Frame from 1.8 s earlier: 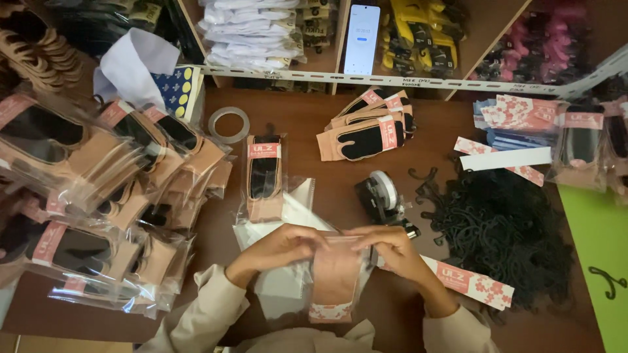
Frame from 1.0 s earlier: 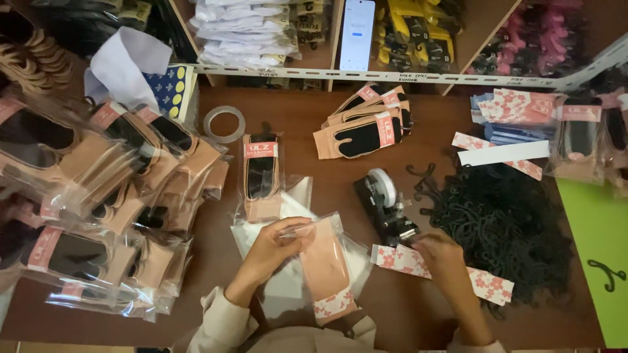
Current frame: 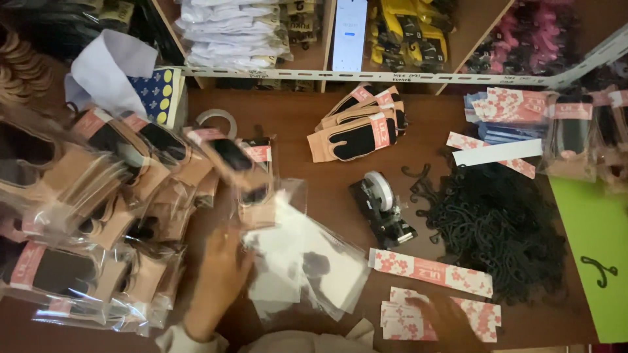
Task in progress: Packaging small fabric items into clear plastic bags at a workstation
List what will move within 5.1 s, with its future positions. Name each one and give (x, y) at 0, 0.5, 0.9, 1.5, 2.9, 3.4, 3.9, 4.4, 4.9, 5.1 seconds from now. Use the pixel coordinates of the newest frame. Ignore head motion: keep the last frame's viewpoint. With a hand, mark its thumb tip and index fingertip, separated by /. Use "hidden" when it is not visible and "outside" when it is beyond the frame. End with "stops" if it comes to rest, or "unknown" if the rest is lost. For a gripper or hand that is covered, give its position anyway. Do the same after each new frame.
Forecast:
beige and black socks with pink label: (352, 139) (352, 139) (352, 139) (393, 221) (348, 280) (346, 294) (345, 295) (335, 280) (329, 271) (334, 274)
clear plastic bag: hidden (278, 268) (286, 271) (272, 172) (310, 195) (302, 224) (298, 213) (293, 217) (307, 221) (298, 207)
stack of pink floral label strips: (442, 318) (431, 298) (438, 343) stops
left hand: (253, 250)/(242, 228) (274, 261)/(256, 247) (281, 254)/(293, 239) (268, 191)/(256, 177) (336, 249)/(332, 217) (331, 254)/(322, 218) (323, 250)/(314, 215) (312, 239)/(310, 206) (318, 247)/(322, 221) (316, 245)/(312, 213)
right hand: (420, 337)/(408, 297) (412, 281)/(411, 264) (387, 147)/(382, 148) (411, 213)/(414, 196) (358, 260)/(359, 237) (353, 272)/(350, 267) (349, 271)/(341, 259) (336, 271)/(360, 282) (342, 283)/(340, 287) (342, 285)/(368, 295)

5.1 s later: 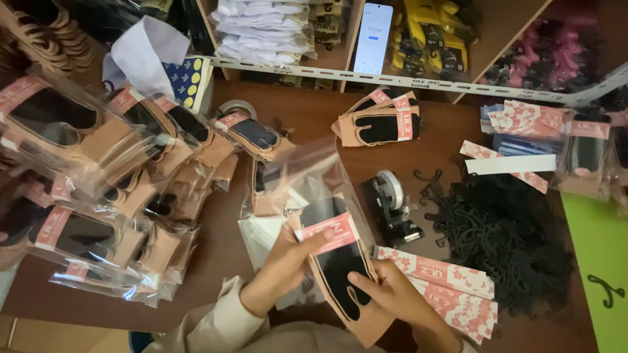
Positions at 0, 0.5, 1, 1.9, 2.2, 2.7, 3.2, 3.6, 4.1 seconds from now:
beige and black socks with pink label: (342, 265) (342, 278) (356, 283) (354, 291) (359, 290) (362, 294) (361, 290) (366, 285) (355, 273)
clear plastic bag: (316, 194) (296, 197) (266, 197) (350, 246) (348, 248) (331, 242) (339, 245) (336, 241) (337, 226)
left hand: (330, 230)/(328, 201) (309, 214)/(311, 192) (288, 209)/(280, 191) (324, 256)/(347, 246) (332, 275)/(353, 260) (329, 267)/(357, 253) (331, 270)/(359, 256) (343, 273)/(364, 258) (357, 263)/(382, 245)
right hand: (350, 276)/(374, 287) (355, 288)/(342, 252) (363, 263)/(357, 251) (411, 236)/(408, 227) (418, 234)/(423, 221) (412, 237)/(411, 229) (419, 251)/(415, 251) (446, 250)/(440, 243) (369, 268)/(383, 239)

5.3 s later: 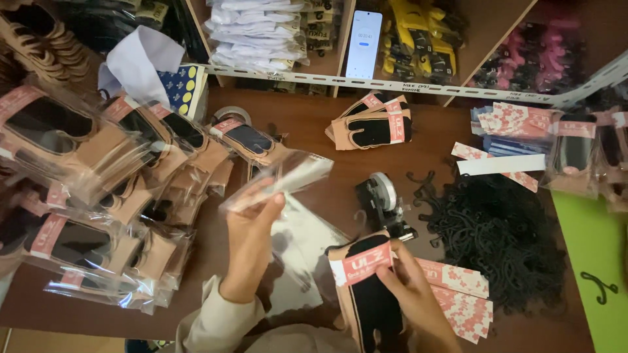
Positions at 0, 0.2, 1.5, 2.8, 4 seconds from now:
beige and black socks with pink label: (371, 292) (386, 265) (349, 284) (335, 257) (360, 203)
clear plastic bag: (278, 183) (297, 204) (308, 213) (313, 203) (360, 203)
left hand: (282, 199)/(276, 183) (293, 199)/(280, 185) (332, 242)/(325, 208) (328, 237)/(327, 215) (307, 229)/(368, 239)
right hand: (379, 264)/(376, 254) (395, 252)/(406, 228) (351, 286)/(343, 277) (356, 285)/(345, 285) (387, 212)/(377, 211)

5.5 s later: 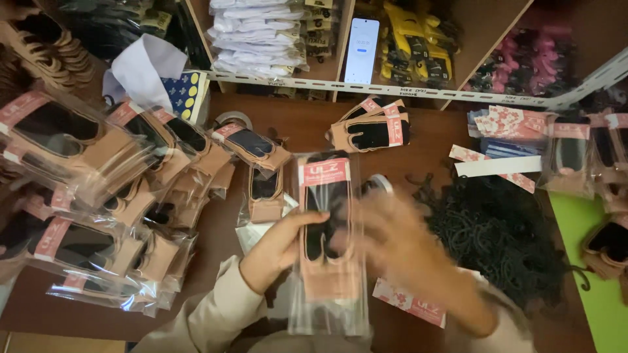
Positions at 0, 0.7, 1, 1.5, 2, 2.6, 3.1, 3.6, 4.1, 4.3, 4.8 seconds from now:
beige and black socks with pink label: (328, 226) (338, 261) (341, 276) (326, 260) (334, 265) (342, 277) (251, 171) (256, 177) stops
beige and black socks with pink label: (370, 134) (370, 134) (370, 134) (370, 134) (370, 134) (370, 134) (370, 134) (370, 134) (369, 134) (371, 126) (406, 145)
clear plastic bag: (329, 243) (338, 255) (342, 274) (326, 258) (334, 263) (342, 275) (251, 171) (256, 177) stops
clear plastic bag: hidden hidden hidden hidden hidden hidden (313, 258) (329, 290) (302, 276) (292, 278) (329, 286)
black tape dispenser: (378, 194) (378, 194) (378, 194) (386, 211) (378, 194) (371, 192) stops
left hand: (339, 213)/(346, 199) (336, 217)/(337, 209) (324, 230)/(343, 227) (302, 235)/(306, 210) (310, 241)/(313, 218) (324, 256)/(327, 229) (257, 250)/(275, 217) (312, 274)/(328, 273) (315, 301)/(310, 292) (301, 300)/(292, 297) (312, 277)/(327, 256)
right hand: (358, 231)/(358, 221) (368, 211)/(359, 209) (374, 238)/(359, 232) (393, 256)/(402, 227) (397, 223)/(399, 220) (335, 254)/(360, 245) (323, 289)/(336, 271) (329, 304)/(338, 299) (395, 134)/(396, 141) (390, 126)/(392, 130) (420, 138)/(432, 116)

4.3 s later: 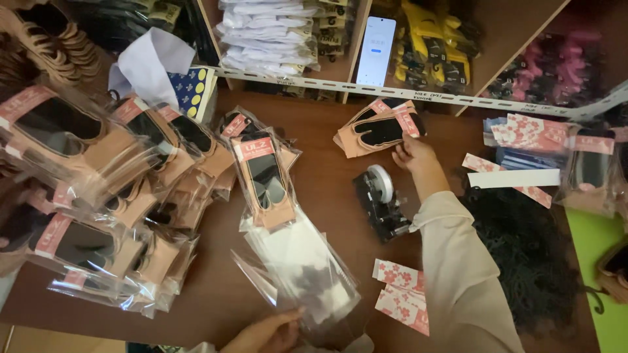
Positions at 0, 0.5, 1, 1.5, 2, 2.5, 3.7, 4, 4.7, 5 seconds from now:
beige and black socks with pink label: (383, 130) (423, 160) (395, 272) (385, 313) (343, 265) (375, 298) (357, 310) (331, 248) (339, 279) (342, 280)
clear plastic bag: (294, 284) (334, 305) (307, 192) (336, 217) (321, 187) (375, 293) (360, 298) (332, 264) (340, 270) (342, 277)
left hand: (303, 309)/(294, 304) (317, 295)/(333, 272) (293, 192)/(292, 189) (339, 262)/(354, 223) (340, 242)/(337, 203) (304, 246)/(391, 281) (361, 304)/(373, 283) (356, 232)/(347, 220) (336, 224)/(336, 219) (326, 226)/(346, 222)
right hand: (403, 131)/(405, 135) (439, 152)/(453, 129) (408, 268)/(434, 241) (390, 271)/(407, 231) (363, 285)/(390, 299) (397, 294)/(404, 305) (406, 224)/(439, 244) (377, 241)/(391, 237) (373, 219)/(364, 222) (376, 233)/(368, 224)

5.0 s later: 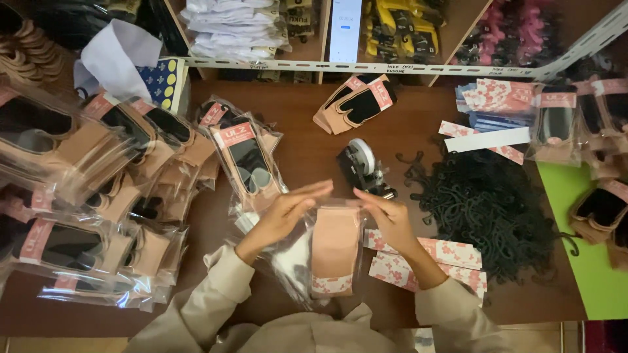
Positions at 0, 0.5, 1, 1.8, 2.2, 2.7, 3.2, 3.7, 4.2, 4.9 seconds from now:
beige and black socks with pink label: (335, 251) (326, 254) (328, 250) (325, 257) (291, 172) (295, 163) stops
beige and black socks with pink label: (357, 107) (357, 107) (357, 107) (357, 107) (357, 107) (358, 110) (351, 106) (388, 101) (370, 209) (345, 222)
clear plastic bag: (335, 249) (326, 252) (328, 247) (325, 257) (291, 172) (295, 163) stops
clear plastic bag: hidden hidden hidden hidden (295, 256) (283, 237) (267, 173) (273, 165) (281, 163) (317, 162)
left hand: (314, 200)/(333, 195) (309, 227)/(316, 200) (311, 221)/(315, 194) (304, 275)/(303, 213) (246, 272)/(228, 242) (240, 255)/(252, 234) (270, 191)/(261, 169) (272, 181)/(263, 162) (273, 162)/(273, 174) (328, 210)/(326, 169)
right hand: (364, 205)/(355, 197) (394, 192)/(387, 187) (385, 216)/(390, 212) (339, 248)/(335, 224) (338, 224)/(342, 168) (388, 96)/(389, 105) (367, 89)/(377, 94) (394, 100)/(404, 87) (379, 198)/(377, 184) (356, 208)/(373, 180)

